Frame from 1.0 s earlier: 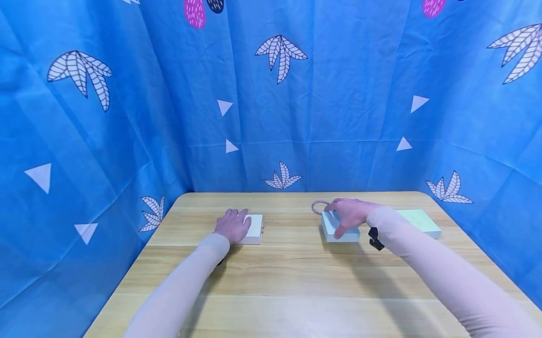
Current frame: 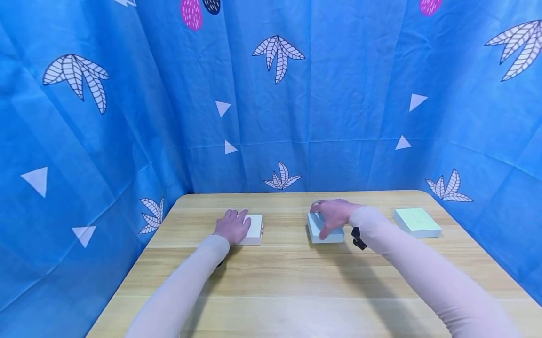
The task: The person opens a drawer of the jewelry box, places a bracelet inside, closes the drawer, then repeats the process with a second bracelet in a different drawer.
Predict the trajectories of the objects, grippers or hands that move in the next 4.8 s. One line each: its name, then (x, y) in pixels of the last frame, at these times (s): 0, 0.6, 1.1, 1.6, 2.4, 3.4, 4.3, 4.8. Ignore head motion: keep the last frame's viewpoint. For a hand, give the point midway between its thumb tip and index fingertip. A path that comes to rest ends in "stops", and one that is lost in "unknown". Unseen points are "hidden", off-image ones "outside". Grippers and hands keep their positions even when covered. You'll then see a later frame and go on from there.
light blue jewelry box with sliding drawer: (325, 229) (318, 229) (312, 230) (307, 231) stops
left hand: (245, 214) (244, 214) (245, 214) (245, 214) (245, 214) (244, 214) (264, 208) (291, 213)
right hand: (311, 226) (304, 226) (298, 227) (293, 229) (289, 231) (295, 228) (310, 228) (315, 230)

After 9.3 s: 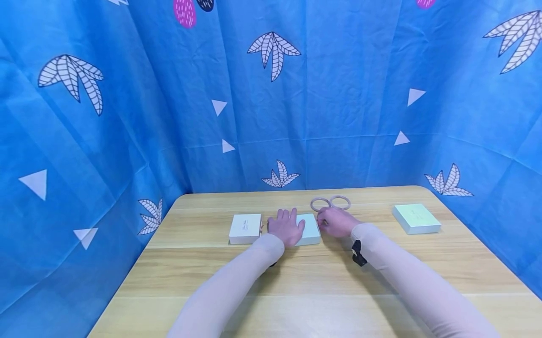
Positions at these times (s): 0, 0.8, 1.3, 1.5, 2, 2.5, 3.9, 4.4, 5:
right hand: (317, 229) (320, 229) (325, 228) (330, 228) (333, 227) (336, 227) (332, 216) (325, 208) (318, 203)

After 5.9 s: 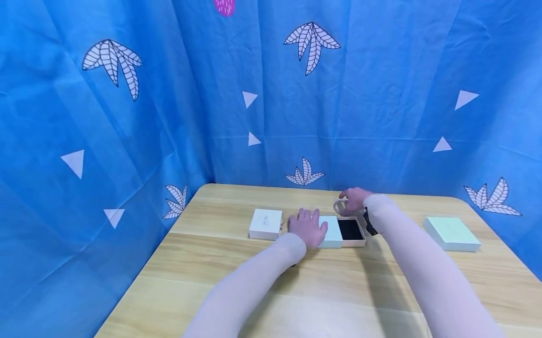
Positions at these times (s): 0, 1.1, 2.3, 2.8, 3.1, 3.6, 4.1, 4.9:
pale pink bangle bracelet: (342, 207) (342, 208) (342, 208) (342, 208) (343, 208) (345, 208) (347, 209) (351, 215)
right hand: (338, 207) (336, 210) (335, 209) (336, 208) (336, 208) (337, 207) (340, 210) (346, 218)

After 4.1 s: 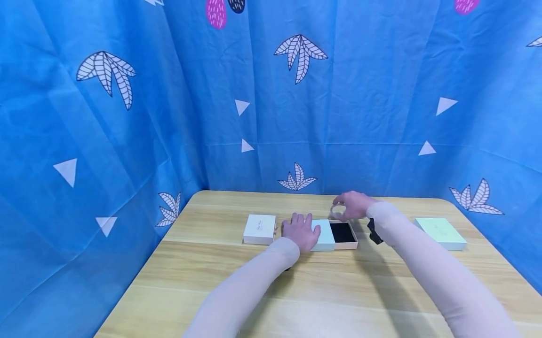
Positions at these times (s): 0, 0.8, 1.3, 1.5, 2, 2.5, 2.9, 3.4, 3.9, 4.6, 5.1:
pale pink bangle bracelet: (339, 212) (342, 218) (345, 221) (345, 222) (344, 224) (343, 229) (341, 229) stops
right hand: (332, 213) (337, 221) (340, 224) (340, 225) (341, 228) (338, 231) (338, 232) (335, 231) (333, 233) (333, 232) (338, 232)

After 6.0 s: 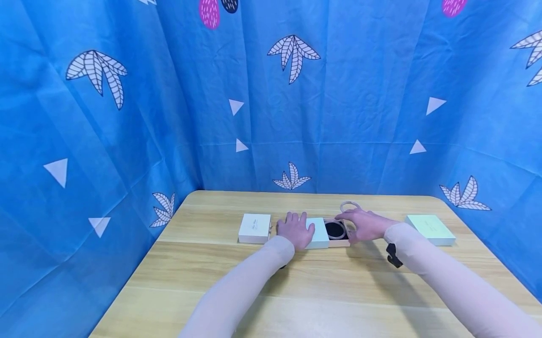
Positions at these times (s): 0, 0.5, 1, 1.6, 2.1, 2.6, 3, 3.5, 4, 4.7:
right hand: (340, 231) (341, 230) (340, 231) (336, 230) (332, 230) (330, 229) (328, 229) (327, 230) (325, 230) (323, 230)

